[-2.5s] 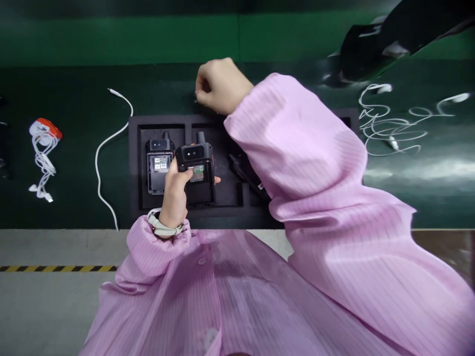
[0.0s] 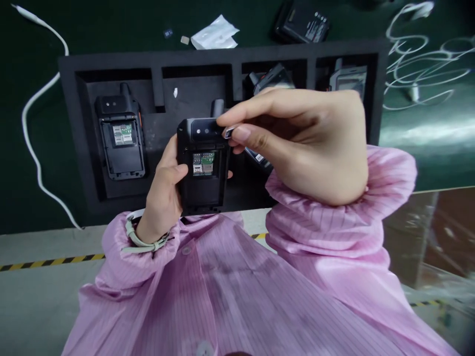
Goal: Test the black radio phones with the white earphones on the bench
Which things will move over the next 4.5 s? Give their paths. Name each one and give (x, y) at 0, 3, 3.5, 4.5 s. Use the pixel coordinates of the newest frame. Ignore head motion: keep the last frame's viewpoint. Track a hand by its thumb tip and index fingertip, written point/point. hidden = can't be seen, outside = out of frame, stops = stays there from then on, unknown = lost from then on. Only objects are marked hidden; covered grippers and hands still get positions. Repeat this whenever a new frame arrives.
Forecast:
right hand: (222, 133)/(221, 131) (230, 188)/(209, 172) (209, 187)/(193, 166) (211, 170)/(182, 152)

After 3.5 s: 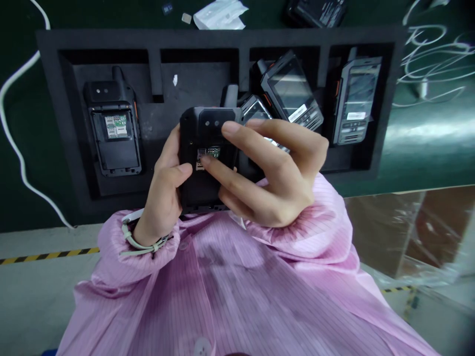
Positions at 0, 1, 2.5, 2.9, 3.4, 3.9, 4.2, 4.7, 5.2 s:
black radio phone with open back: (209, 158) hidden (195, 157) (193, 157) (198, 160) (195, 162) (193, 163) (193, 159) (192, 159)
small beige SIM card: (186, 18) (186, 18) hidden hidden hidden (250, 155) (247, 158) (214, 162) (188, 166)
right hand: (210, 185)/(193, 162) (213, 168)/(182, 147) (163, 8)/(169, 18) outside (239, 190)/(223, 203) (250, 160)/(247, 144) (246, 168)/(239, 150) (206, 186)/(186, 167) (212, 185)/(185, 176)

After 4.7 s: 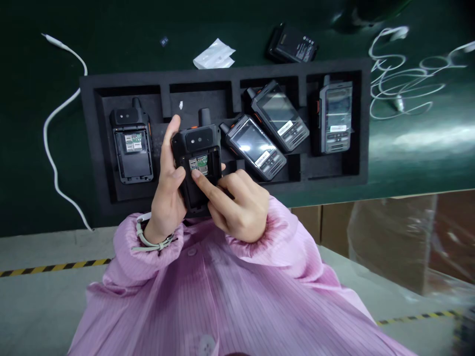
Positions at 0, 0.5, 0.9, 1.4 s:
small beige SIM card: (216, 169) (194, 173) hidden hidden

